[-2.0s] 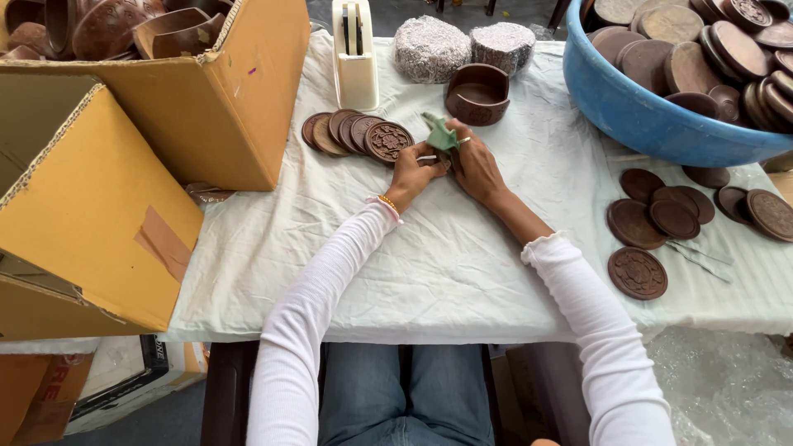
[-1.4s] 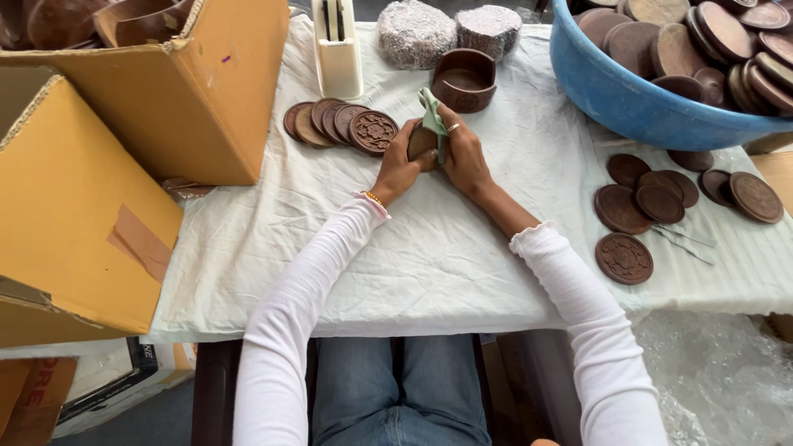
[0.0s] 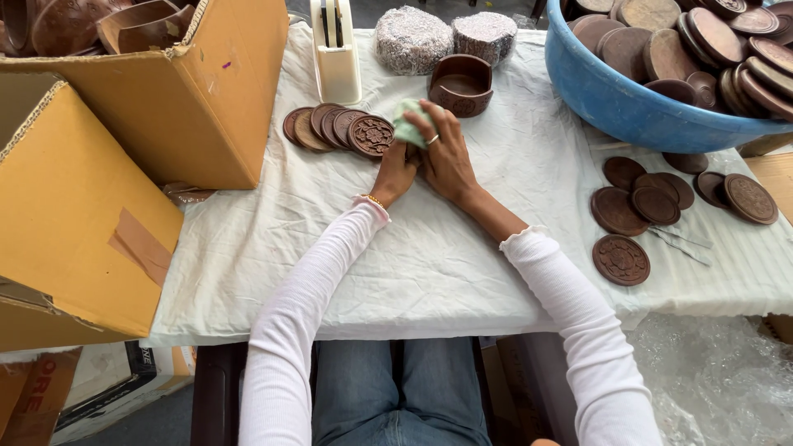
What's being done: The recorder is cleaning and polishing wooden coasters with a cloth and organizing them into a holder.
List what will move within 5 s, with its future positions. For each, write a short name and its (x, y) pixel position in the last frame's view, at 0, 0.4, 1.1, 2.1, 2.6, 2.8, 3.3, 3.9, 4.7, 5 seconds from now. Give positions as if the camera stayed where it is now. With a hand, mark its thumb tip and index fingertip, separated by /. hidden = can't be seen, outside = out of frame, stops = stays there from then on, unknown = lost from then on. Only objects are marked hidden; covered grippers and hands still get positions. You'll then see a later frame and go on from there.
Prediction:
green polishing cloth: (410, 124) (408, 126) (407, 123) (437, 130) (428, 119) (428, 121) (419, 126) (410, 133) (425, 121) (404, 133)
left hand: (416, 156)/(413, 130) (416, 161)/(415, 133) (415, 159)/(416, 136) (425, 149)/(421, 136) (422, 152)/(420, 136) (424, 152)/(420, 133) (422, 159)/(420, 142) stops
right hand: (418, 146)/(409, 112) (421, 153)/(406, 118) (419, 151)/(402, 116) (437, 137)/(437, 103) (427, 144)/(426, 101) (432, 142)/(434, 101) (424, 146)/(415, 115) (415, 149)/(405, 119) (431, 140)/(431, 106) (419, 160)/(397, 129)

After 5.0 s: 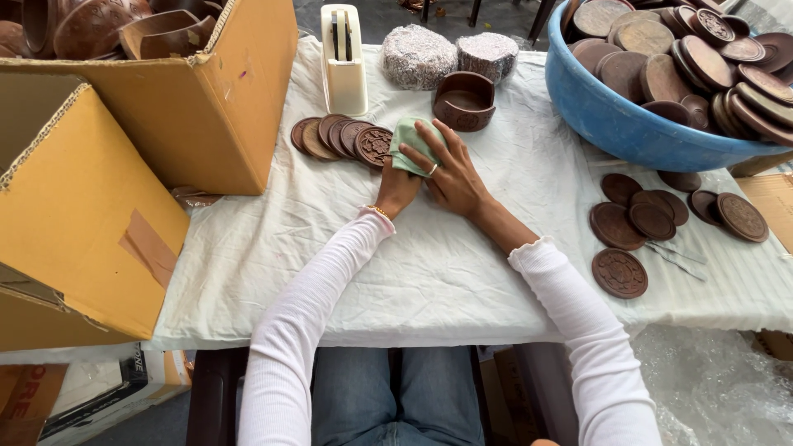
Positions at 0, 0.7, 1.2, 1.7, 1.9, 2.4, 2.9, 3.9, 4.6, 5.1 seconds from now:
green polishing cloth: (411, 145) (413, 137) (409, 140) (433, 139) (405, 148) (418, 142) (433, 134) (410, 141) (425, 128) (429, 131)
right hand: (425, 171)/(406, 141) (423, 167)/(412, 135) (428, 172)/(399, 146) (441, 157)/(433, 125) (421, 168)/(397, 154) (429, 161)/(418, 130) (440, 150)/(438, 123) (433, 168)/(406, 140) (441, 165)/(430, 118) (432, 162)/(431, 118)

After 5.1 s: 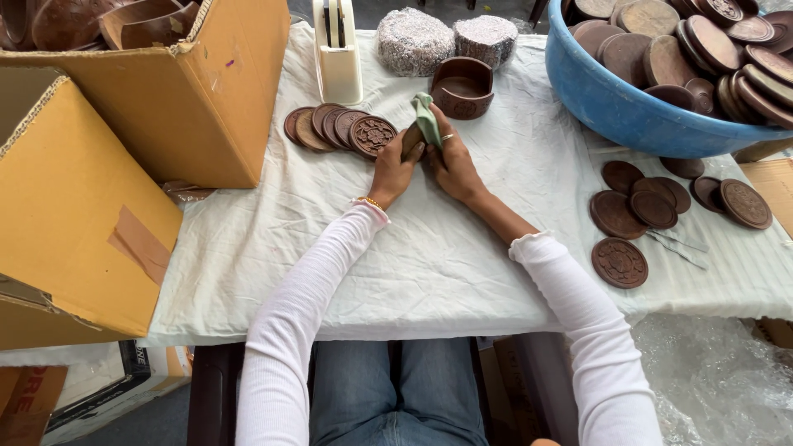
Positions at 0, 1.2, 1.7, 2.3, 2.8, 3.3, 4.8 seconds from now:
green polishing cloth: (426, 119) (422, 121) (435, 118) (396, 158) (399, 162) (409, 152) (422, 130)
left hand: (419, 148)/(418, 134) (422, 155)/(414, 136) (420, 151)/(400, 106) (517, 266)/(557, 236) (498, 243)/(525, 198) (485, 215)/(487, 142) (424, 154)/(421, 134)
right hand: (430, 152)/(428, 106) (424, 146)/(426, 108) (435, 143)/(436, 107) (408, 168)/(390, 147) (412, 169)/(396, 154) (461, 163)/(448, 132) (437, 149)/(422, 117)

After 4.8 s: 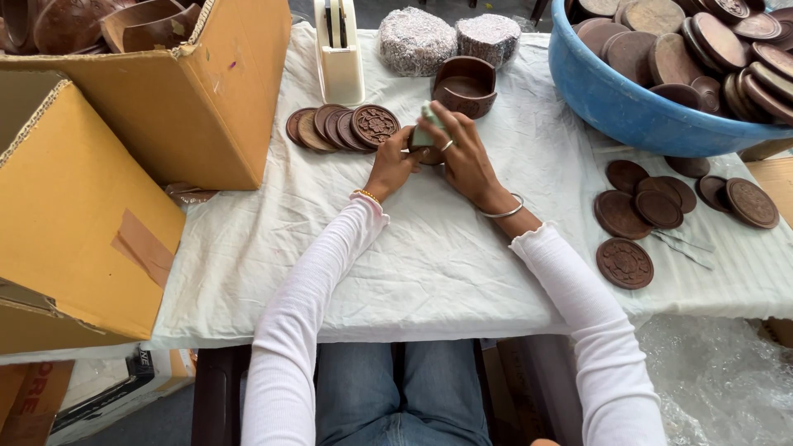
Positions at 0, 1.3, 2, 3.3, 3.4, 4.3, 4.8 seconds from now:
green polishing cloth: (425, 128) (434, 131) (425, 136) (439, 112) (438, 111) (422, 130) (427, 128)
left hand: (426, 152)/(423, 132) (429, 150)/(421, 133) (417, 147)/(416, 134) (417, 134)/(413, 124) (408, 127)/(408, 122) (427, 168)/(413, 109) (432, 177)/(420, 114)
right hand: (440, 147)/(424, 114) (442, 138)/(433, 118) (440, 150)/(417, 126) (451, 132)/(446, 102) (454, 134)/(443, 103) (430, 152)/(416, 135) (439, 147)/(424, 133)

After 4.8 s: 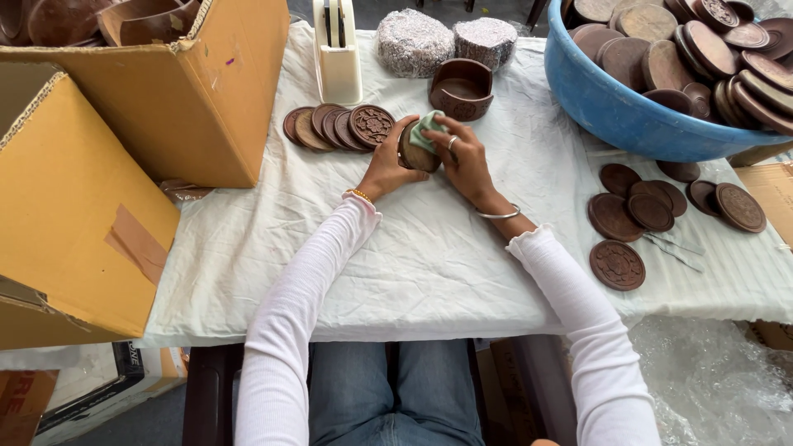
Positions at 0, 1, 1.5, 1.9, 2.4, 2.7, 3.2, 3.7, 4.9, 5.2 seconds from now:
green polishing cloth: (425, 130) (405, 144) (406, 145) (409, 145) (418, 138) (415, 143) (414, 153) (409, 150) (423, 153) (427, 149)
right hand: (437, 149)/(421, 135) (431, 172)/(402, 147) (423, 169)/(405, 139) (419, 176)/(408, 141) (429, 167)/(416, 144) (426, 162)/(408, 132) (426, 167)/(407, 153) (428, 169)/(403, 146) (431, 160)/(427, 149) (436, 156)/(433, 145)

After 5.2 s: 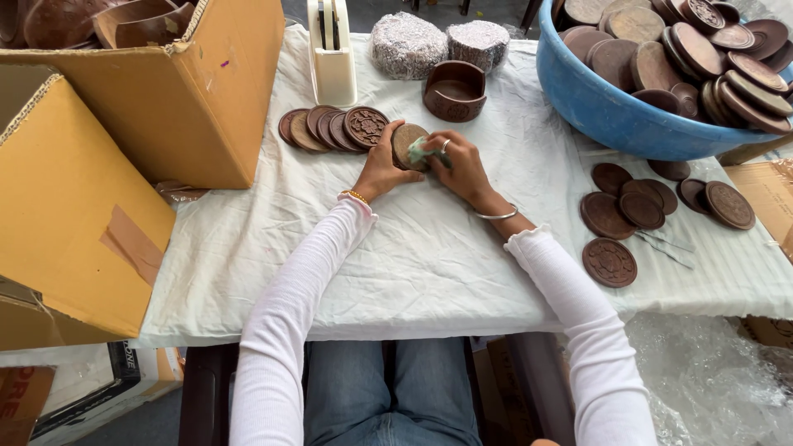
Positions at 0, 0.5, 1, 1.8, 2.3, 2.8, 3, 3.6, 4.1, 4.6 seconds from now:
green polishing cloth: (421, 150) (422, 144) (410, 151) (404, 159) (434, 133) (427, 132) (450, 128) (447, 130) (416, 170) (403, 169)
left hand: (425, 178)/(403, 119) (423, 178)/(410, 116) (426, 178)/(418, 116) (416, 170)/(412, 116) (416, 159)/(415, 136) (418, 155)/(414, 145) (418, 157)/(415, 144) (419, 157)/(414, 141) (394, 135)/(393, 127) (396, 138)/(396, 122)
right hand: (430, 157)/(427, 146) (431, 153)/(430, 142) (426, 158)/(417, 148) (416, 161)/(407, 153) (439, 138)/(438, 120) (438, 137)/(427, 119) (453, 125)/(441, 117) (449, 127)/(439, 116) (427, 160)/(410, 146) (411, 173)/(400, 158)

